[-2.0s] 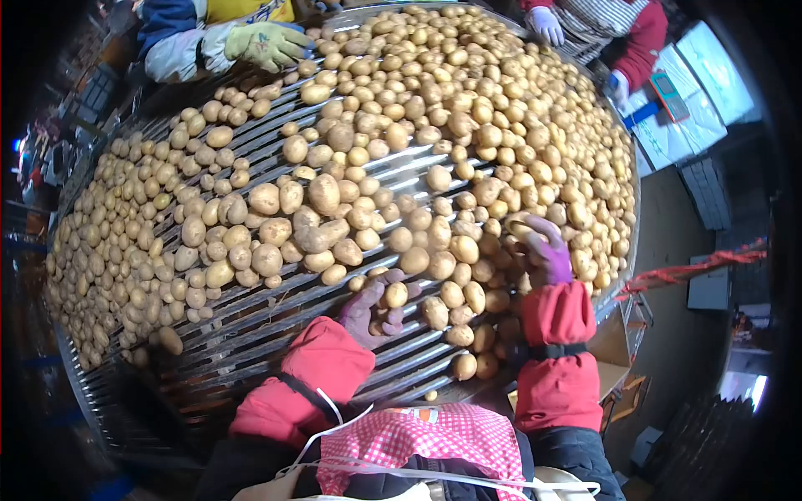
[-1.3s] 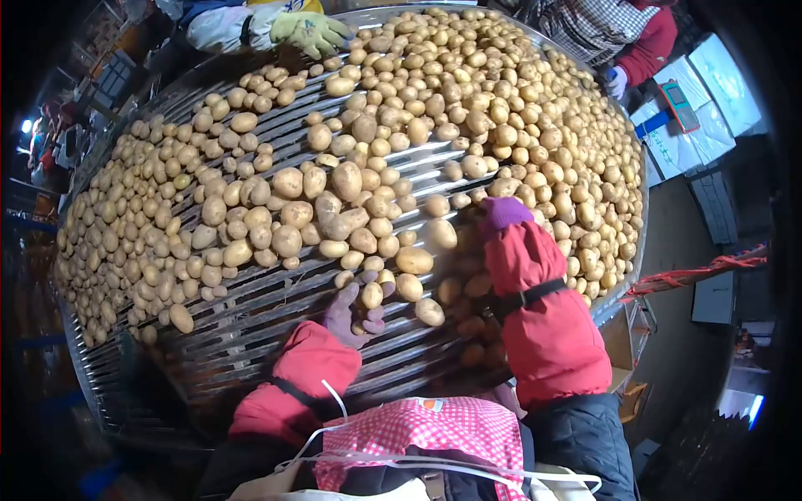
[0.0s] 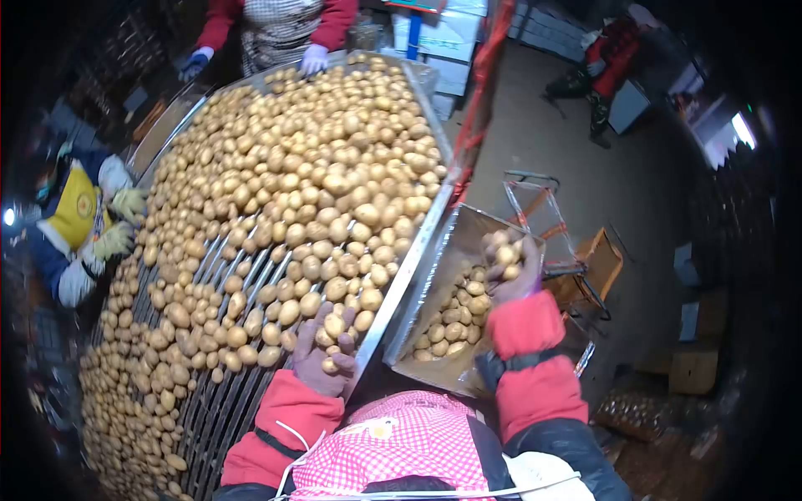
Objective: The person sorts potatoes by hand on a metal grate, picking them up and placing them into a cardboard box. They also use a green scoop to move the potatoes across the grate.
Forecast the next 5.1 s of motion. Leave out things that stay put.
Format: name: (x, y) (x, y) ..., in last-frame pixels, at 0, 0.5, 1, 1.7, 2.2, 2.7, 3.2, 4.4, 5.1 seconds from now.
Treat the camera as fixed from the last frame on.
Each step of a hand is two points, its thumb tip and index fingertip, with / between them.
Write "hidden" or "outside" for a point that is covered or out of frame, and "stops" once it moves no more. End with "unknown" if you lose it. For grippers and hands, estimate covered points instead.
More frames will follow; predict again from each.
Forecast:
handful of small potatoes: (332, 338) (492, 271) hidden hidden hidden hidden hidden hidden hidden
left hand: (306, 324)/(323, 305) (484, 242)/(494, 244) (448, 273)/(454, 274) (213, 372)/(192, 357) stops
right hand: (528, 238)/(514, 235) (605, 338)/(584, 326) (581, 332)/(561, 320) (289, 235)/(282, 227) (273, 226)/(280, 215) (431, 259)/(421, 247) (520, 230)/(513, 225) (224, 279)/(224, 275) (239, 324)/(237, 311)

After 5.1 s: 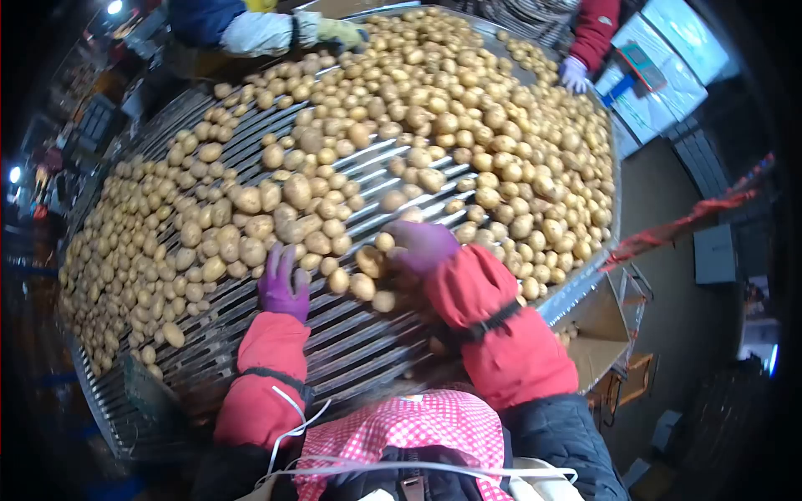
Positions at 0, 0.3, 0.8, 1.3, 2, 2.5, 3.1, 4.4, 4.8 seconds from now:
few yellow potatoes: (390, 242) (605, 320) hidden hidden hidden hidden hidden hidden hidden
left hand: (301, 273)/(292, 248) (300, 270)/(293, 246) (330, 263)/(317, 240) (329, 261)/(315, 236) (329, 262)/(312, 238) (329, 261)/(312, 236) (330, 261)/(312, 236) (334, 265)/(309, 239) (334, 262)/(318, 238)
right hand: (400, 256)/(398, 238) (611, 319)/(606, 310) (573, 261)/(575, 244) (511, 232)/(515, 221) (510, 225)/(514, 221) (526, 227)/(529, 230) (483, 185)/(488, 177) (494, 197)/(496, 195) (613, 275)/(601, 261)

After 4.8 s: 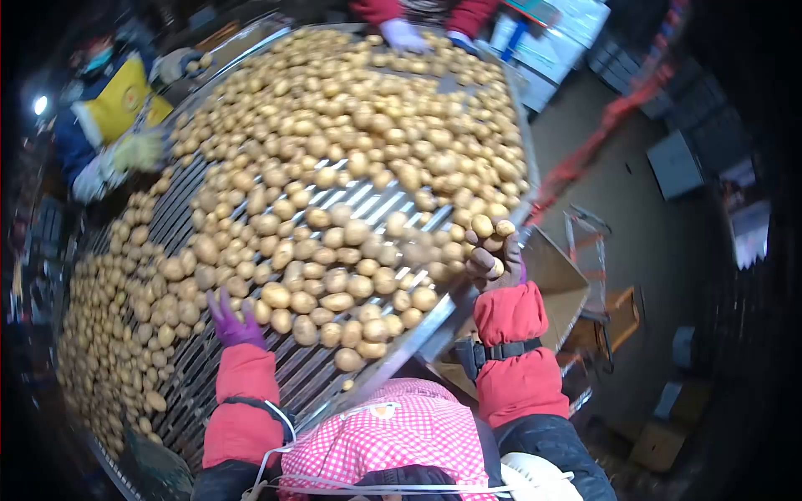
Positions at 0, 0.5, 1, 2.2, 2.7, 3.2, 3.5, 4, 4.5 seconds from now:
handful of small potatoes: (490, 242) (614, 328) (616, 321) hidden hidden hidden hidden hidden hidden
left hand: (245, 302)/(225, 286) (304, 282)/(294, 263) (312, 282)/(305, 257) (210, 365)/(196, 346) (212, 354)/(200, 333) (211, 351)/(199, 331) (211, 351)/(201, 333) (212, 349)/(203, 331) (200, 353)/(187, 340)
right hand: (516, 230)/(495, 219) (630, 327)/(619, 316) (631, 314)/(621, 308) (350, 325)/(331, 294) (323, 313)/(305, 284) (303, 280)/(285, 268) (364, 299)/(349, 279) (511, 313)/(519, 298) (398, 301)/(395, 278)

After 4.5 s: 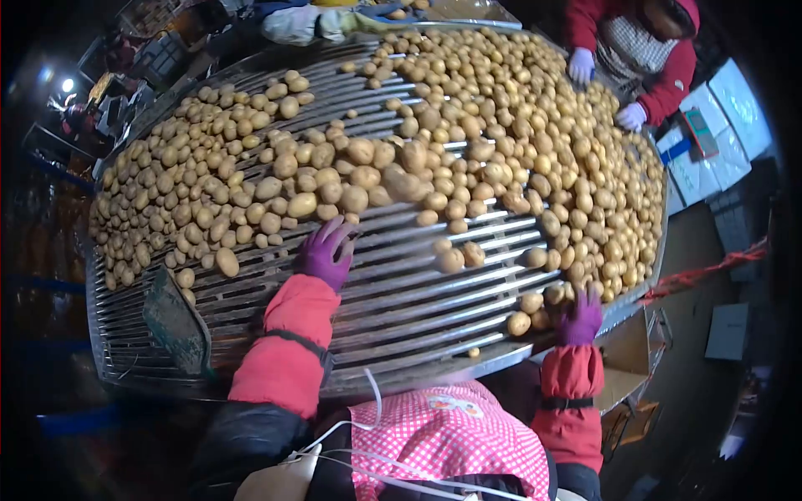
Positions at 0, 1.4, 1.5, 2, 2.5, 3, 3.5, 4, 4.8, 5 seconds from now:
large round potato: hidden (438, 146) (384, 152) (347, 213) (352, 228) (483, 326) (591, 379) (612, 429) hidden hidden
large pale oval potato: hidden hidden hidden (365, 195) (369, 192) (518, 294) (615, 358) (630, 417) hidden hidden
pair of round potatoes: hidden hidden hidden (512, 183) (438, 224) (592, 356) (641, 404) (575, 480) hidden hidden
left hand: (344, 245)/(343, 224) (443, 157)/(436, 134) (384, 146)/(386, 136) (349, 196)/(356, 181) (369, 198)/(379, 187) (505, 277)/(526, 296) (618, 356)/(614, 356) (628, 426)/(626, 420) (528, 336)/(527, 327) (325, 353)/(337, 331)
right hand: (559, 303)/(571, 284) (552, 281)/(553, 273) (541, 239)/(544, 225) (516, 172)/(509, 169) (437, 225)/(433, 212) (613, 350)/(598, 328) (641, 415)/(645, 392) (586, 482)/(585, 474) (611, 371)/(600, 356) (519, 334)/(505, 320)

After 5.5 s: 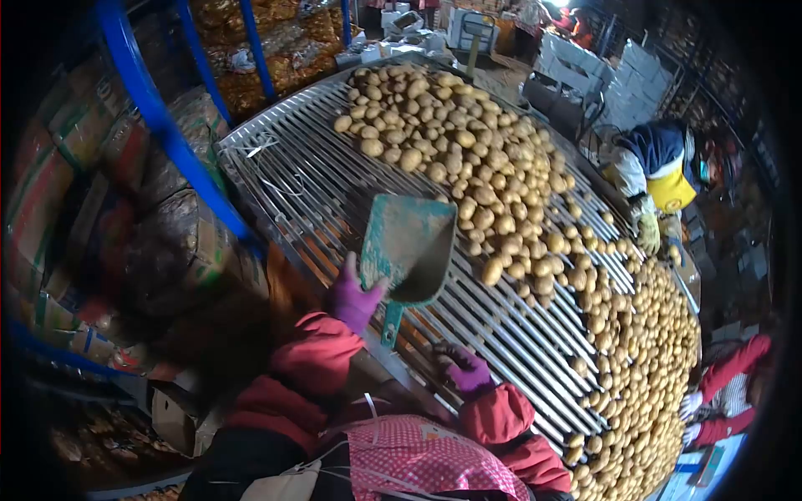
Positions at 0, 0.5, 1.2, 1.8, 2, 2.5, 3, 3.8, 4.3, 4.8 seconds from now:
green plastic scoop: (407, 248) (452, 262) (458, 266) (321, 95) (314, 93) (340, 94) (372, 113) (478, 188) (610, 302) (417, 122)
heap of potatoes: (464, 150) (464, 150) (464, 150) (464, 150) (464, 150) (449, 148) (469, 171) (498, 225) (582, 335) (482, 165)
left hand: (379, 283)/(348, 254) (454, 337)/(458, 321) (408, 338)/(400, 308) (311, 143)/(309, 138) (300, 126)/(295, 128) (335, 128)/(331, 131) (368, 157)/(362, 160) (462, 248)/(456, 253) (574, 335)/(567, 327) (383, 169)/(379, 164)
right hand: (443, 360)/(437, 348) (475, 325)/(465, 319) (468, 310)/(464, 310) (553, 393)/(555, 389) (526, 447)/(536, 445) (503, 445)/(519, 443) (505, 430)/(517, 431) (497, 424)/(517, 416) (491, 428)/(511, 419) (492, 425)/(505, 417)

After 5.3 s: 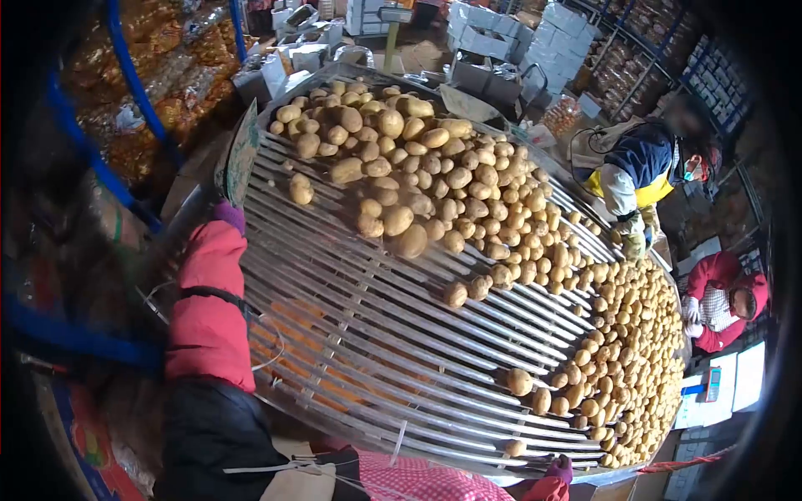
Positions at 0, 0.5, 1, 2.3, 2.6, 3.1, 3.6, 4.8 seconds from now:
green plastic scoop: (239, 155) (289, 151) (385, 187) (242, 194) (242, 153) (374, 170) (526, 270) (489, 402)
heap of potatoes: (420, 169) (419, 177) (436, 199) (442, 165) (442, 165) (453, 181) (530, 302) (591, 385)
left hand: (242, 204)/(235, 207) (284, 208)/(280, 210) (385, 256)/(379, 260) (260, 260)/(255, 262) (250, 200)/(246, 210) (377, 231)/(371, 239) (504, 334)/(497, 338) (473, 444)/(460, 448)

